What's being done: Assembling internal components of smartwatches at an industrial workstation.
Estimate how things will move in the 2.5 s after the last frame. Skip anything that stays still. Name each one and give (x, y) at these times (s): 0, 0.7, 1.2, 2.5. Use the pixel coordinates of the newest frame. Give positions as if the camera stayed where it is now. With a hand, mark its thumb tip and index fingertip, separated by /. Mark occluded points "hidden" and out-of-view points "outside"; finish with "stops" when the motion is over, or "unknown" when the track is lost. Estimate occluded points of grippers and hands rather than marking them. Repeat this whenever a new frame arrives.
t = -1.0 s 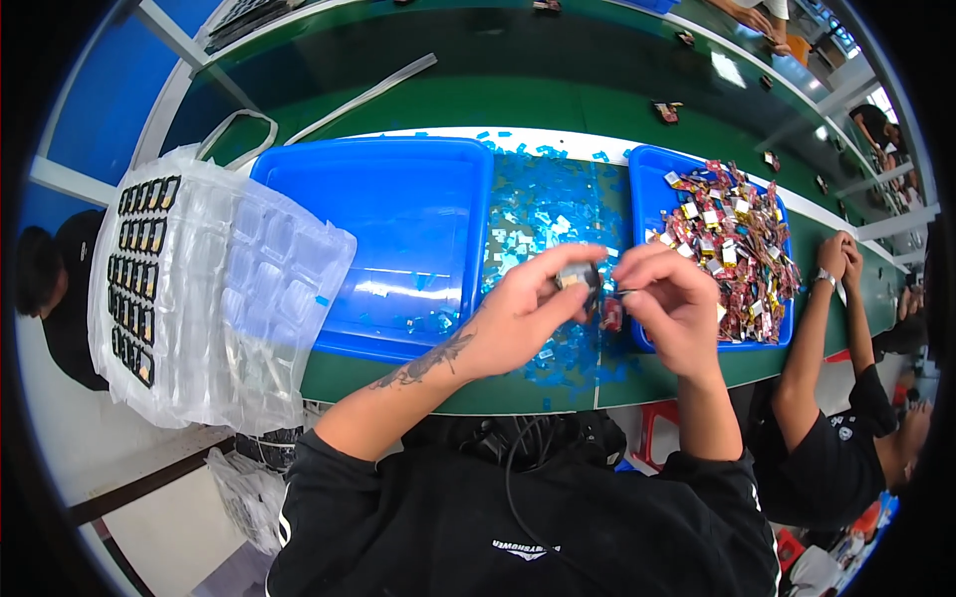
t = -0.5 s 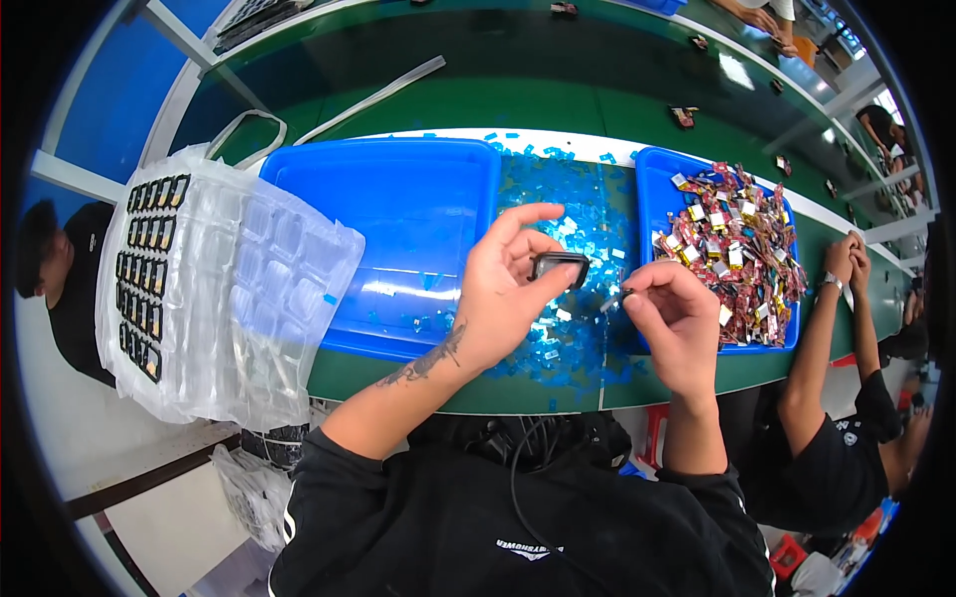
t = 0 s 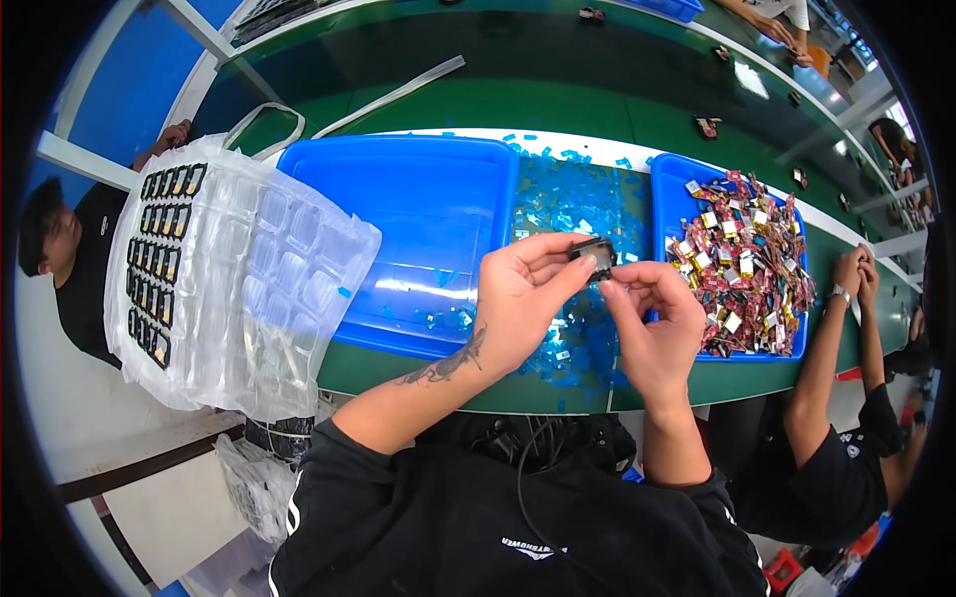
black smartwatch case: (593, 258) (615, 260) stops
small red circuit board with wires: (610, 310) (591, 317) (598, 313) (628, 300)
left hand: (588, 263)/(589, 240) (596, 285)/(603, 252) (596, 293)/(605, 262) (591, 291)/(615, 258)
right hand: (606, 286)/(615, 272) (612, 282)/(616, 274) (614, 286)/(620, 284) (627, 310)/(637, 290)

